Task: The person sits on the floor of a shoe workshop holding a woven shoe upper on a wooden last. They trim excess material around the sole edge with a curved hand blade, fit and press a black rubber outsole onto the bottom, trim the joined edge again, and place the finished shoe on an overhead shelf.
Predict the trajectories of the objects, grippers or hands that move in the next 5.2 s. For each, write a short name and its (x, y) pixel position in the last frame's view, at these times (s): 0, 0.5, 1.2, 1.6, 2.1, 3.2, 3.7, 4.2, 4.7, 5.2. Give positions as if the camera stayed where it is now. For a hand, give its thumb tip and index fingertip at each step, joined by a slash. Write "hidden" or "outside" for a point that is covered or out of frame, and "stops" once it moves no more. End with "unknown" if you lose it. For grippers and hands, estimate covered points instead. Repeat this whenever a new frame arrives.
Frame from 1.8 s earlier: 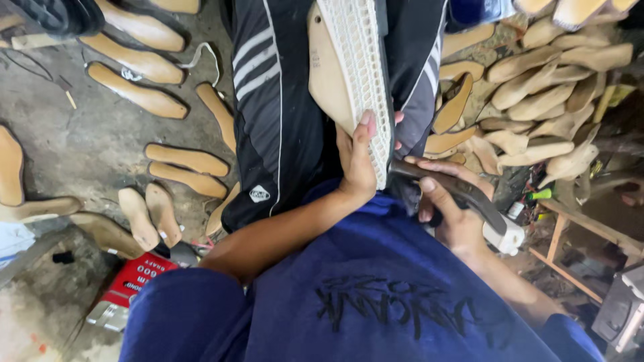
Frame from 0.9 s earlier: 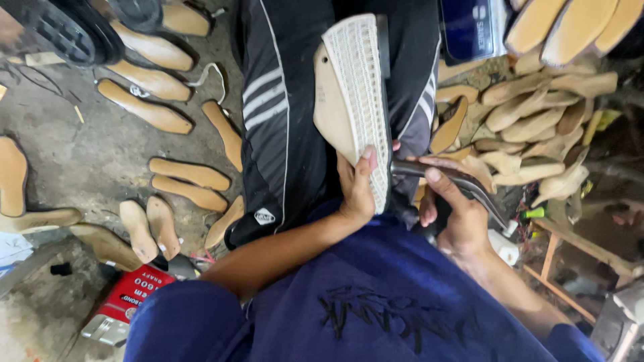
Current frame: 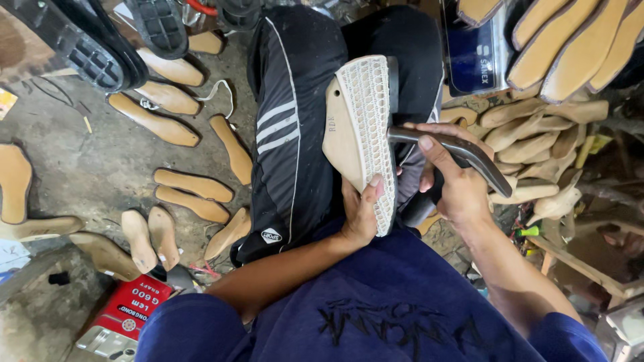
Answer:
white woven shoe with black sole on wooden last: (361, 136) (345, 143) (339, 183) (339, 177) (339, 174) (331, 174) (380, 188) (378, 201) (374, 202) (366, 188)
curved cobbler's hammer with black handle: (448, 153) (433, 153) (416, 181) (427, 173) (427, 161) (432, 108) (459, 187) (491, 225) (472, 242) (498, 225)
left hand: (377, 177)/(375, 151) (352, 171)/(341, 142) (355, 129)/(354, 114) (356, 138)/(355, 119) (354, 141)/(355, 121) (334, 114)/(343, 103) (378, 169)/(387, 165) (383, 210)/(364, 216) (384, 233)/(369, 237) (371, 218)/(357, 218)
right hand: (424, 139)/(419, 128) (433, 128)/(409, 118) (410, 175)/(401, 159) (403, 175)/(396, 162) (411, 160)/(404, 146) (401, 111)/(389, 99) (475, 186)/(460, 159) (456, 227)/(452, 203) (448, 245)/(442, 221) (456, 233)/(449, 210)

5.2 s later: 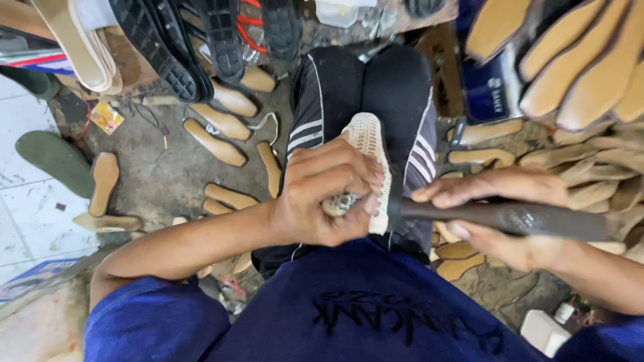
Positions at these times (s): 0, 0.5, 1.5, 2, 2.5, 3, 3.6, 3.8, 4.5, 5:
white woven shoe with black sole on wooden last: (368, 169) (358, 188) (374, 171) (374, 173) (372, 176) (366, 172) (365, 182) (367, 185) (370, 188) (370, 189)
curved cobbler's hammer with black handle: (498, 217) (437, 255) (446, 244) (445, 222) (445, 199) (432, 218) (431, 211) (433, 200) (439, 177) (443, 164)
left hand: (372, 197)/(358, 193) (337, 180)/(351, 167) (373, 196)/(373, 184) (375, 204)/(372, 190) (375, 209)/(375, 199) (369, 205)/(366, 189) (363, 220)/(363, 201) (366, 223)/(365, 206) (371, 231)/(367, 213) (372, 230)/(365, 213)
right hand: (458, 224)/(450, 202) (449, 240)/(429, 222) (430, 239)/(425, 228) (429, 220)/(426, 213) (413, 208)/(410, 198) (433, 194)/(418, 189) (411, 202)/(414, 191) (425, 198)/(419, 187) (422, 177)/(422, 167) (423, 164)/(420, 153)

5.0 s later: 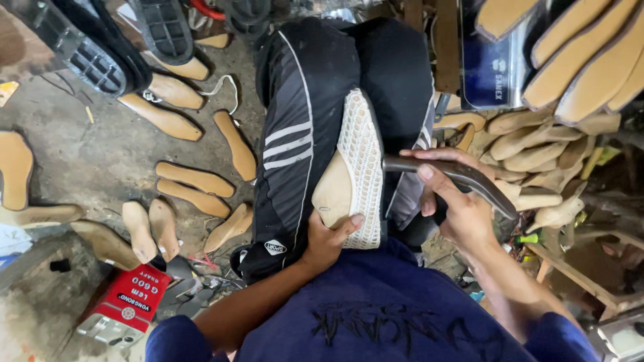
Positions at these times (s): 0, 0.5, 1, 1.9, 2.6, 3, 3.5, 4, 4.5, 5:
white woven shoe with black sole on wooden last: (352, 173) (353, 175) (352, 169) (354, 193) (383, 148) (377, 141) (358, 93) (366, 74) (364, 87) (359, 93)
curved cobbler's hammer with black handle: (451, 174) (457, 145) (467, 103) (396, 260) (396, 260) (396, 260) (396, 260) (471, 213) (511, 180) (505, 140)
left hand: (358, 219)/(347, 197) (360, 219)/(349, 199) (356, 214)/(350, 193) (288, 214)/(298, 141) (266, 156)/(235, 53) (272, 158)/(239, 57) (297, 101)/(269, 59) (308, 50)/(287, 12) (308, 67)/(282, 32) (321, 78)/(288, 43)
right hand: (424, 166)/(420, 151) (412, 142)/(408, 128) (404, 114)/(398, 100) (436, 217)/(482, 115) (425, 201)/(506, 153) (428, 189)/(503, 134) (395, 223)/(395, 196) (440, 207)/(443, 194) (457, 149)/(463, 127) (438, 134)/(432, 104)

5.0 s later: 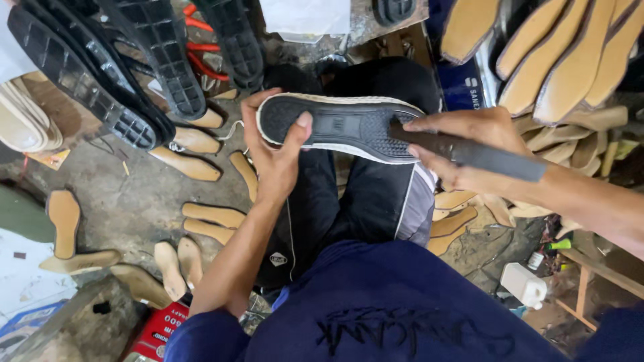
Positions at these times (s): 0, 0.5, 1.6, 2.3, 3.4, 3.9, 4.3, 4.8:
white woven shoe with black sole on wooden last: (342, 127) (322, 117) (356, 93) (356, 96) (354, 105) (364, 105) stops
curved cobbler's hammer with black handle: (465, 152) (387, 145) (369, 158) (531, 281) (529, 219) (494, 329) outside (449, 279)
left hand: (308, 119)/(279, 95) (309, 113)/(283, 90) (285, 83)/(278, 70) (283, 93)/(277, 76) (283, 102)/(264, 75) (329, 129)/(292, 77) (328, 131)/(290, 77) (327, 125)/(288, 74)
right hand: (413, 153)/(404, 129) (355, 148)/(356, 125) (352, 157)/(360, 157) (478, 250)/(469, 216) (508, 205)/(460, 191) (445, 266)/(407, 226) (478, 307)/(451, 253) (389, 214)/(381, 172)

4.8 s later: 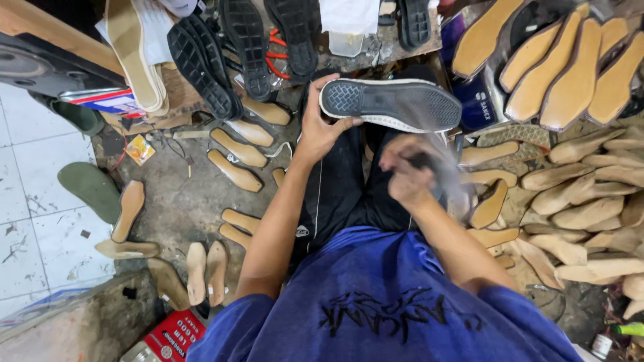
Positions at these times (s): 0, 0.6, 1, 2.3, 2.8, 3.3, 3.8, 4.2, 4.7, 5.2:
white woven shoe with black sole on wooden last: (390, 105) (382, 122) (379, 125) (371, 136) (396, 115) (410, 109) (392, 108) (343, 108) stops
curved cobbler's hammer with black handle: (441, 171) (412, 240) stops
left hand: (361, 121)/(335, 78) (297, 95)/(342, 86) (304, 91)/(350, 95) (382, 153)/(363, 99) (321, 125)/(301, 100) (322, 125)/(301, 102) (344, 137)/(350, 103) (310, 118)/(354, 85) (313, 137)/(355, 82) (317, 150)/(353, 107)
right hand: (400, 152)/(397, 128) (438, 183)/(459, 160) (395, 159)/(419, 111) (376, 176)/(395, 119) (478, 109)/(453, 101) (511, 112)/(477, 90) (422, 165)/(441, 129) (430, 157)/(417, 125) (409, 168)/(402, 141) (402, 169)/(402, 140)

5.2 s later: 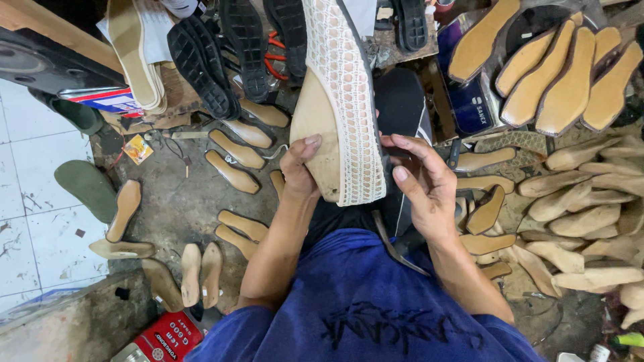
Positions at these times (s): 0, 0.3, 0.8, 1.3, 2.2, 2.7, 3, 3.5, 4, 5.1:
white woven shoe with black sole on wooden last: (340, 109) (350, 103) (401, 145) (382, 147) outside outside outside outside outside hidden
white woven soleless upper on wooden last: hidden hidden hidden hidden outside outside outside outside outside (347, 158)
left hand: (311, 150)/(348, 108) (332, 155)/(331, 107) (381, 150)/(371, 97) (364, 120)/(365, 89) (327, 137)/(322, 118) (325, 136)/(326, 121) (317, 114)/(312, 92) unknown
right hand: (396, 170)/(395, 141) (374, 188)/(400, 129) (386, 183)/(431, 142) (386, 191)/(427, 149) outside unknown

